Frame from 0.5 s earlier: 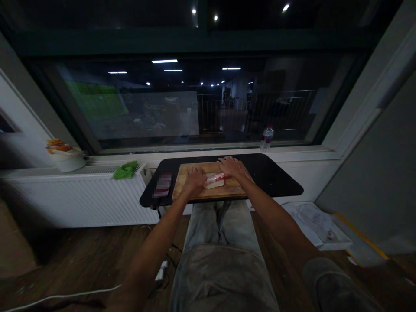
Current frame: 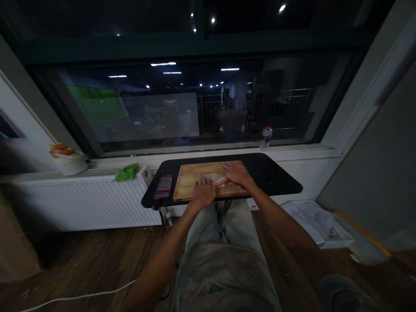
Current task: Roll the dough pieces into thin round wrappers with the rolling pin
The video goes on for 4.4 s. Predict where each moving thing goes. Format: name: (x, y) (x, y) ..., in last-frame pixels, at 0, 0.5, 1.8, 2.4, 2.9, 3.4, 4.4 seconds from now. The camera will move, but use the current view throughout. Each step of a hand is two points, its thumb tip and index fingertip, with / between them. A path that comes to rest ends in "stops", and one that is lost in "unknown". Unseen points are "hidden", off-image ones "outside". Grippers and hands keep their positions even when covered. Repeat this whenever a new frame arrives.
left hand: (214, 184)/(210, 178) (208, 176)/(204, 171) (211, 179)/(212, 171) (213, 177)/(213, 170) (210, 172)/(208, 170) (220, 186)/(222, 175) (212, 167)/(208, 163)
right hand: (223, 170)/(220, 166) (225, 168)/(223, 165) (227, 171)/(228, 168) (230, 170)/(230, 168) (220, 159)/(222, 162) unknown

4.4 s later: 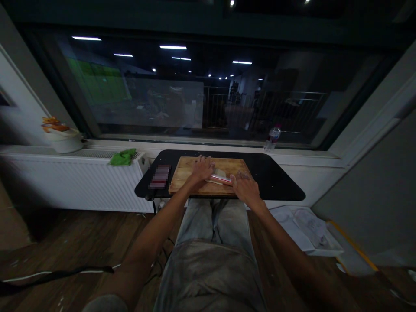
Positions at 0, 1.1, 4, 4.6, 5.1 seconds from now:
wooden rolling pin with red label: (220, 179) (222, 170) (224, 175) (225, 172) (227, 176)
right hand: (232, 176)/(236, 173) (232, 157)/(232, 154) (235, 172)/(238, 169) (235, 162)/(235, 158) (242, 175)/(243, 175)

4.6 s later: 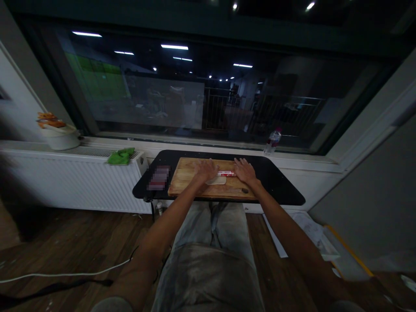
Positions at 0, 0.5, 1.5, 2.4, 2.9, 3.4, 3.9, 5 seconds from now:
wooden rolling pin with red label: (224, 173) (226, 178) (225, 176) (220, 183) (224, 178) (225, 175) (219, 175) (218, 175)
left hand: (219, 165)/(214, 160) (220, 163)/(213, 163) (219, 164)/(215, 166) (219, 164)/(215, 167) (220, 167)/(216, 170) (218, 183)/(216, 178) (209, 165)/(208, 161) (211, 173)/(210, 165)
right hand: (235, 164)/(235, 159) (242, 178)/(243, 178) (240, 173)/(240, 169) (224, 190)/(227, 181) (238, 172)/(238, 172) (236, 165)/(234, 165) (232, 167)/(230, 159) (228, 163)/(225, 161)

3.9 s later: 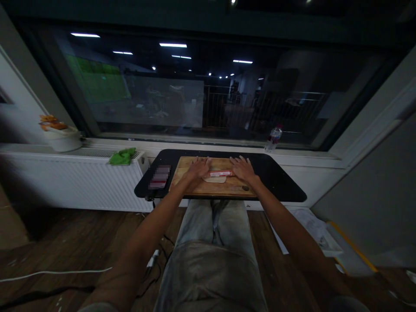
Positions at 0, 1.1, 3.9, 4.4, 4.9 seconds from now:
left hand: (209, 164)/(209, 160) (212, 172)/(210, 164) (204, 177)/(207, 168) unknown
right hand: (233, 165)/(230, 158) (229, 162)/(226, 160) (232, 166)/(234, 171) (233, 177)/(234, 175) (234, 170)/(236, 173)

